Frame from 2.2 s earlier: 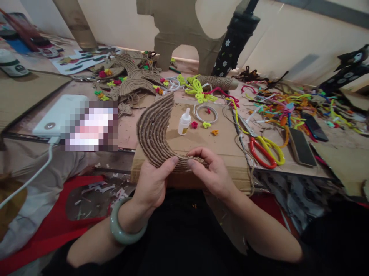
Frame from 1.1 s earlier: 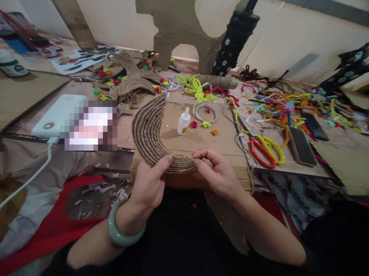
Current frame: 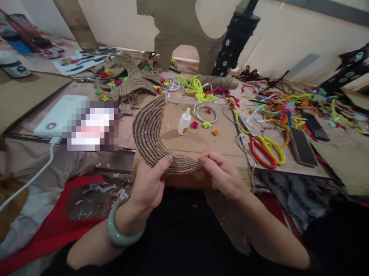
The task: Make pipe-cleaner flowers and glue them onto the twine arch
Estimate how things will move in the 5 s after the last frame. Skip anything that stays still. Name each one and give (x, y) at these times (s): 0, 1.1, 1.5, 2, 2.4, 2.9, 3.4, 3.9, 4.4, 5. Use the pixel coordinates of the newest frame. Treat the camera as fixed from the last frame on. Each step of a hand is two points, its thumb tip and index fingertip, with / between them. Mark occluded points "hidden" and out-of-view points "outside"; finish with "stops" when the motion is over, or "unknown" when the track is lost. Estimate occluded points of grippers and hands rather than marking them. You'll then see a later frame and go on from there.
twine-covered crescent arch: (149, 144) (163, 159) (175, 169) (175, 170) (177, 172) (179, 174) (183, 172) (168, 157) (161, 152) (147, 150)
left hand: (173, 154)/(169, 140) (172, 154)/(170, 151) (185, 167)/(182, 163) (187, 169)/(185, 163) (188, 171)/(186, 166) (189, 172)/(188, 167) (187, 169)/(187, 168) (173, 159)/(170, 154) (172, 158)/(170, 156) (175, 165)/(175, 150)
right hand: (200, 157)/(194, 166) (204, 165)/(201, 173) (194, 150)/(196, 160) (203, 141)/(202, 154) (215, 135)/(207, 151) (215, 138)/(209, 151) (219, 139)/(214, 151) (230, 153)/(215, 157) (207, 165)/(205, 172) (219, 164)/(211, 166)

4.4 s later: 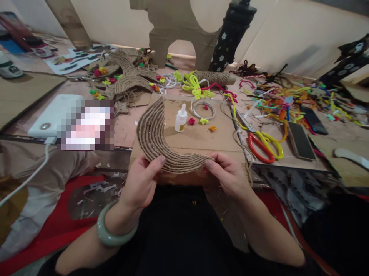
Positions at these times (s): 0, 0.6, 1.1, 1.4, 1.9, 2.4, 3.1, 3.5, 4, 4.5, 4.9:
twine-covered crescent arch: (157, 150) (142, 147) (140, 140) (140, 139) (138, 141) (142, 148) (141, 151) (140, 151) (136, 150) stops
red and yellow handled scissors: (255, 137) (255, 137) (253, 136) (253, 137) (258, 152) (273, 197) (241, 199) (241, 201) stops
left hand: (167, 155)/(166, 153) (171, 161)/(171, 147) (166, 157)/(163, 144) (166, 157)/(163, 150) (168, 159)/(166, 149) (172, 170)/(170, 158) (163, 175)/(163, 169) (163, 177)/(162, 171) (163, 179)/(162, 171) (161, 179)/(161, 170) (162, 182)/(162, 175)
right hand: (203, 161)/(202, 168) (215, 160)/(207, 162) (256, 144)/(258, 144) (256, 142)/(263, 136) unknown

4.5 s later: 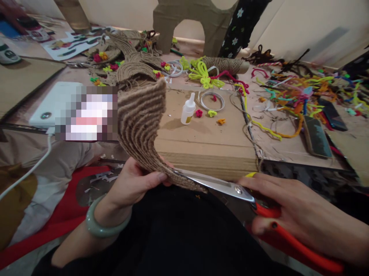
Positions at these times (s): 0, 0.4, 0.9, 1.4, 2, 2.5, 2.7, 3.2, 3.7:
twine-covered crescent arch: (140, 142) (138, 144) (138, 145) (133, 143) (133, 135) (140, 135) (142, 132) (148, 138) (149, 141)
red and yellow handled scissors: (255, 202) (255, 203) (255, 201) (250, 191) (293, 141) (264, 129) (261, 131) (267, 130) (267, 130)
left hand: (168, 175)/(168, 165) (169, 177)/(169, 170) (169, 177)/(168, 170) (169, 173)/(167, 167) (169, 167)/(165, 156) (175, 169)/(171, 160) (177, 164)/(172, 155) (178, 156)/(175, 148) (178, 159)/(177, 154)
right hand: (243, 219)/(236, 192) (242, 220)/(233, 193) (243, 218)/(236, 191) (238, 205)/(234, 183) (277, 145)/(291, 131) (255, 134)/(261, 121) (260, 135)/(263, 123) (207, 173)/(202, 165) (198, 163)/(197, 165)

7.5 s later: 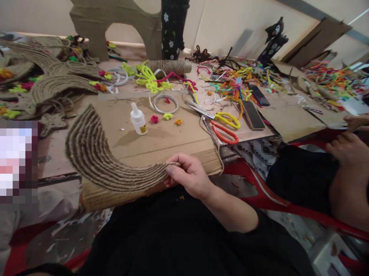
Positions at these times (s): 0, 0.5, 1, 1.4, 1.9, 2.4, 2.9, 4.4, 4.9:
twine-covered crescent arch: (103, 168) (103, 165) (119, 146) (110, 136) (106, 138) (103, 138) (116, 144) (125, 157) (132, 165)
right hand: (161, 169)/(163, 170) (161, 168)/(164, 168) (175, 152)/(173, 154) (164, 143)/(164, 145) (156, 144)/(157, 146) (173, 154)/(170, 148) (168, 157)/(163, 150) (168, 157)/(170, 162) (168, 156)/(170, 163)

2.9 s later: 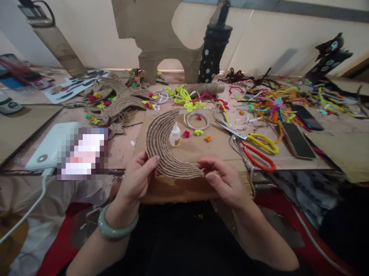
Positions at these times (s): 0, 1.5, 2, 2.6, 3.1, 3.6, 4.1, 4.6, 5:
twine-covered crescent arch: (160, 153) (164, 165) (168, 173) (167, 167) (168, 167) (172, 180) (171, 184) (167, 155) (130, 138)
left hand: (162, 156)/(158, 157) (157, 153)/(159, 149) (161, 156)/(162, 150) (161, 156)/(161, 150) (162, 155)/(162, 151) (158, 151)/(156, 150) (154, 148)/(151, 152) (152, 157)/(154, 152) (131, 154)/(127, 153)
right hand: (200, 173)/(195, 164) (199, 172)/(199, 177) (198, 171)/(199, 178) (200, 168)/(200, 172) (203, 166)/(200, 169) (201, 172)/(199, 174) (201, 174)/(200, 178) (205, 163)/(204, 161) (185, 161)/(184, 148)

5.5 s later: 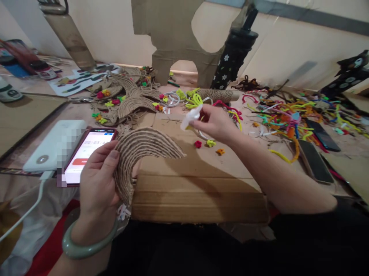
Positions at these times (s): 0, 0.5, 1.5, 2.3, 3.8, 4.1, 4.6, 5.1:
twine-covered crescent arch: (135, 144) (151, 153) (186, 167) (191, 168) (183, 175) (182, 174) (181, 173) (186, 175)
small white glue bottle: (191, 117) (180, 101) (182, 102) (182, 102) (182, 102) (182, 102) (179, 99) (221, 114)
orange pipe-cleaner flower: (220, 152) (220, 152) (220, 152) (222, 151) (203, 174) stops
left hand: (122, 149)/(117, 145) (137, 151)/(131, 148) (170, 164)/(167, 156) (189, 174)/(188, 162) (176, 177)/(175, 164) (175, 177)/(176, 166) (175, 178)/(177, 166) (189, 179)/(189, 169)
right hand: (190, 122)/(192, 121) (179, 105)/(182, 105) (211, 166)/(203, 159) (223, 154)/(221, 151) (211, 135)/(208, 135) (188, 110)/(187, 109) (177, 106)/(180, 105) (213, 129)/(214, 122)

